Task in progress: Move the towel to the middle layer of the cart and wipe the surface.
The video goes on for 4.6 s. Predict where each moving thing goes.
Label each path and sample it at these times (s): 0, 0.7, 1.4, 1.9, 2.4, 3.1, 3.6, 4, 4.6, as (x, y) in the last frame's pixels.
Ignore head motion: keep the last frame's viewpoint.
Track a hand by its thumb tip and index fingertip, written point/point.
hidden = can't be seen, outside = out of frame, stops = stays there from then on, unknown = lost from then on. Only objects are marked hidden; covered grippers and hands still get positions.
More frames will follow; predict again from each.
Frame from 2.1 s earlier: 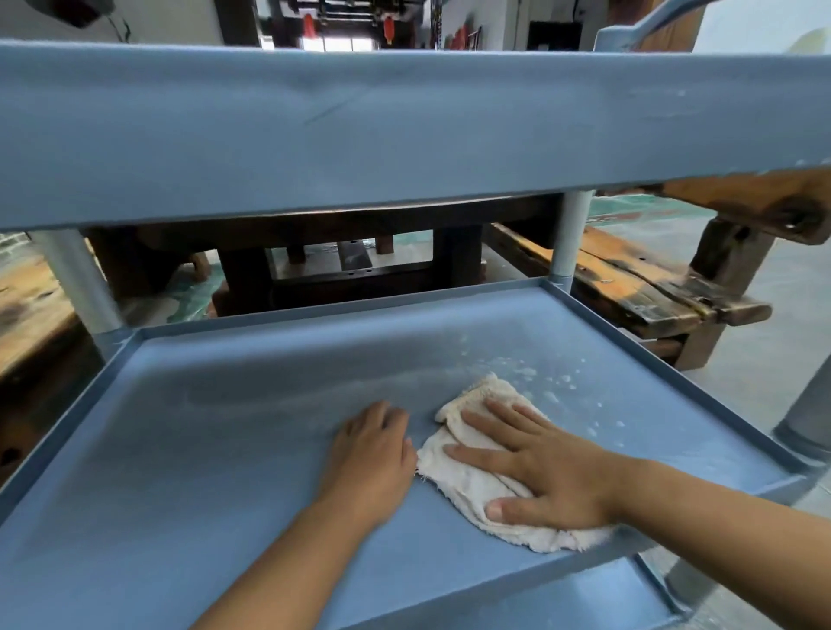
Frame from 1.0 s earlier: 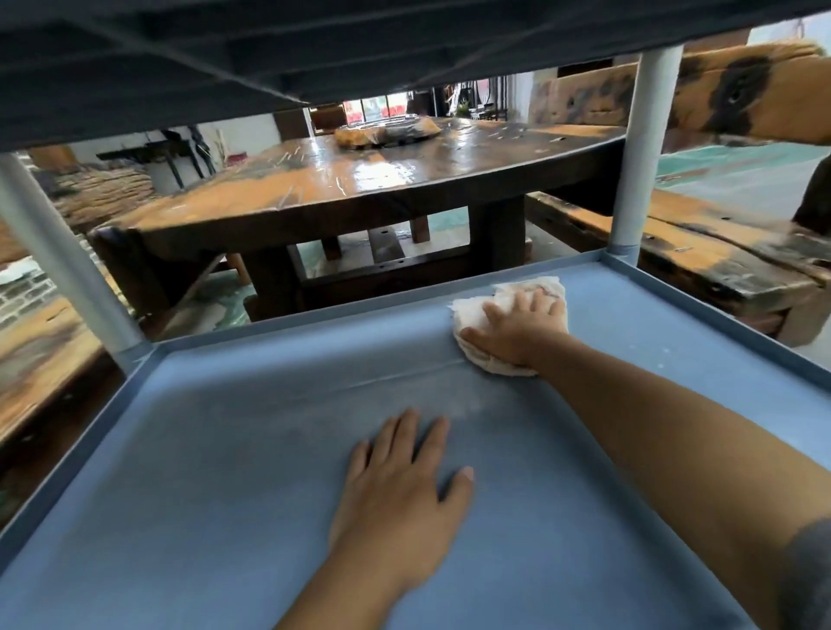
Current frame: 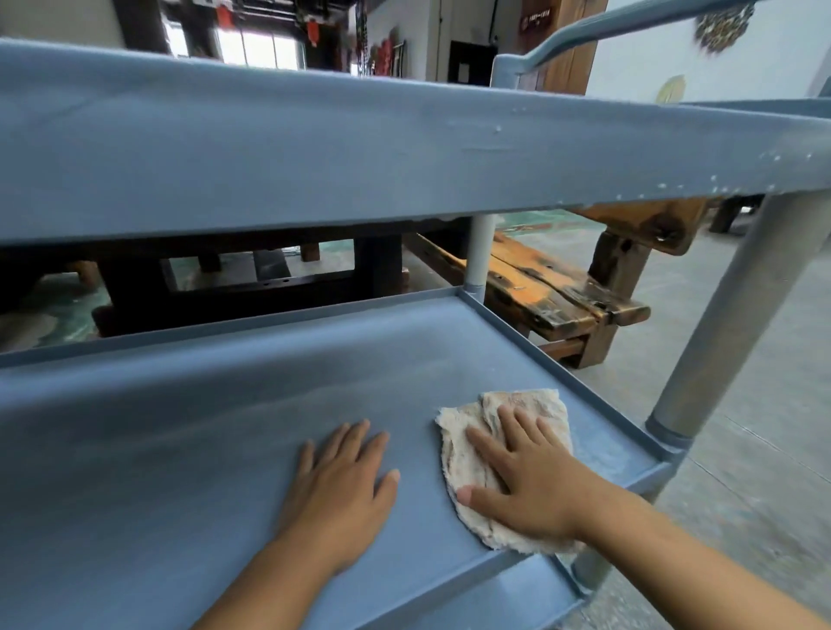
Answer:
white towel: (509, 468) (405, 330) (437, 324) (499, 396) (595, 489) (428, 584) (597, 504) (571, 510) outside
left hand: (393, 464)/(384, 422) (396, 497)/(382, 484) (397, 489)/(384, 463) (407, 470)/(381, 410) (410, 476)/(381, 416) (409, 475)/(380, 420) (403, 474)/(383, 424) (402, 470)/(386, 431) outside
right hand: (462, 487)/(469, 419) (372, 337)/(381, 312) (399, 320)/(433, 302) (451, 391)/(485, 363) (548, 492)/(592, 462) (386, 617)/(415, 555) (584, 539)/(581, 482) (561, 554)/(538, 504) outside

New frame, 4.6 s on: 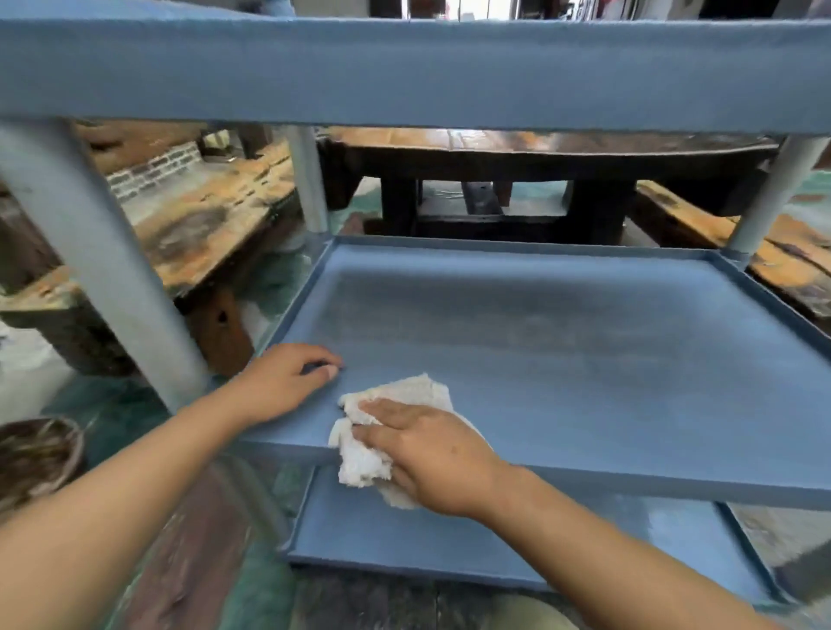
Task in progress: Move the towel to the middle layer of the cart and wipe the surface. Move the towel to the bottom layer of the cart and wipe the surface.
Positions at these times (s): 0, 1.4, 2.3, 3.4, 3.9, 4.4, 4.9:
white towel: (396, 435) (313, 495) (401, 516) (391, 510) (431, 450) (560, 456) (449, 457)
left hand: (334, 371)/(344, 367) (308, 455)/(308, 437) (368, 495)/(377, 480) (371, 473)/(374, 451) (379, 491)/(374, 456) (383, 495)/(384, 461) (383, 494)/(383, 460)
right hand: (386, 456)/(357, 418) (383, 470)/(385, 471) (434, 505)/(437, 500) (367, 546)/(354, 505) (411, 469)/(412, 435) (531, 446)/(548, 427) (424, 467)/(427, 441)

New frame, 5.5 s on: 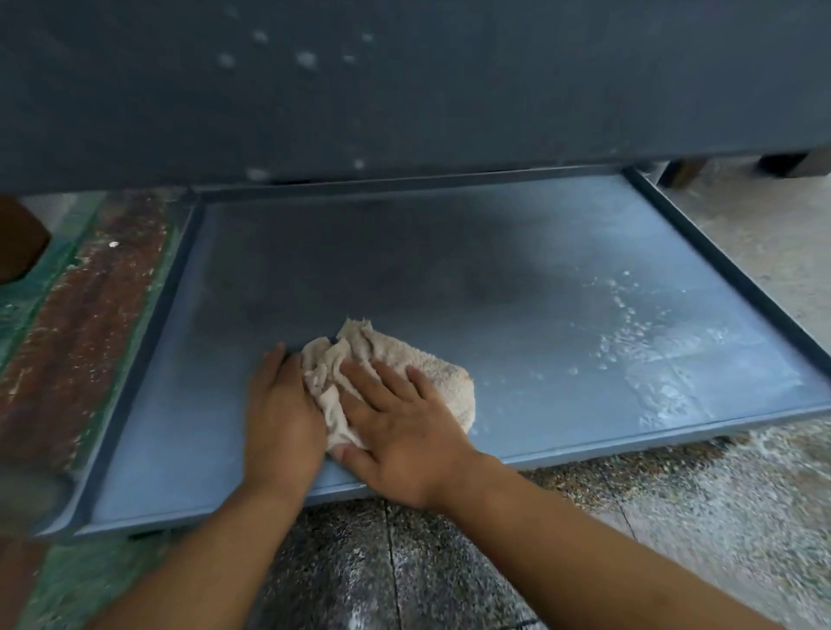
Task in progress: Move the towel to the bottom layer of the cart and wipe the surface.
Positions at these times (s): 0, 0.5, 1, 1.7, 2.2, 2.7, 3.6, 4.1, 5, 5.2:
white towel: (383, 383) (578, 351) (538, 351) (487, 332) (657, 284) (619, 316) (677, 345) (702, 349) (314, 388) (424, 328)
left hand: (311, 376)/(311, 365) (363, 389)/(335, 339) (364, 385)/(336, 339) (443, 374)/(409, 349) (453, 371)/(429, 324) (431, 386)/(419, 334) (421, 390)/(401, 341) (432, 393)/(407, 340) (231, 422)/(224, 373) (258, 425)/(246, 368)
right hand: (336, 443)/(335, 379) (540, 381)/(541, 323) (504, 372)/(499, 324) (459, 364)/(459, 311) (616, 284)/(643, 258) (570, 319)/(590, 286) (642, 354)/(663, 318) (653, 355)/(672, 320) (271, 441)/(278, 373) (397, 355)/(412, 308)

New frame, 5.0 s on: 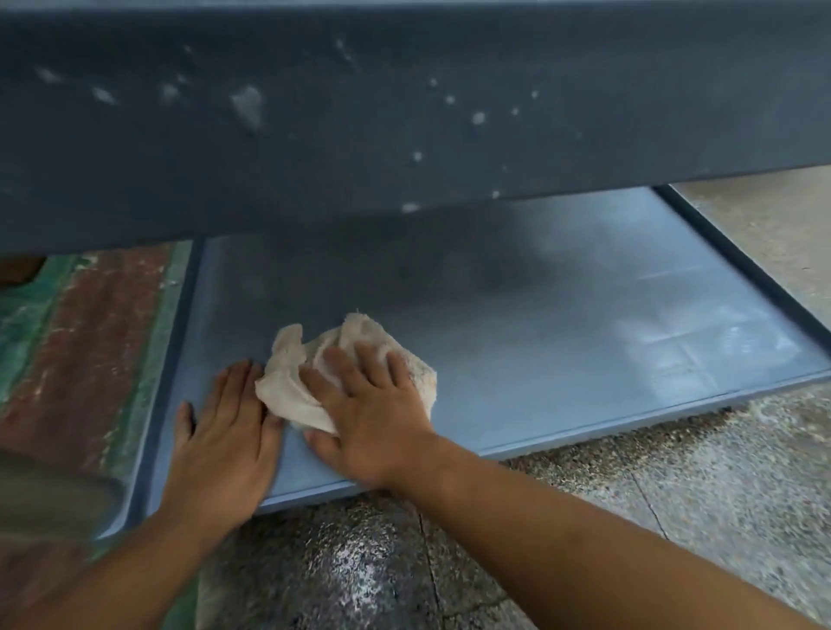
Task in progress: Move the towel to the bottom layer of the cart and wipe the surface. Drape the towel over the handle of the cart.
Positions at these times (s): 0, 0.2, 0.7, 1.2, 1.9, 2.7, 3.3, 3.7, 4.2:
white towel: (345, 377) (445, 315) (665, 280) (361, 340) (377, 404) (362, 463) hidden hidden hidden
left hand: (272, 412)/(257, 366) (298, 413)/(279, 359) (303, 409)/(284, 356) (290, 405)/(277, 360) (326, 365)/(298, 364) (331, 415)/(324, 419) unknown
right hand: (310, 427)/(310, 363) (422, 342)/(431, 297) (620, 285)/(639, 266) (341, 391)/(330, 337) (426, 371)/(456, 336) (440, 409)/(444, 388) unknown

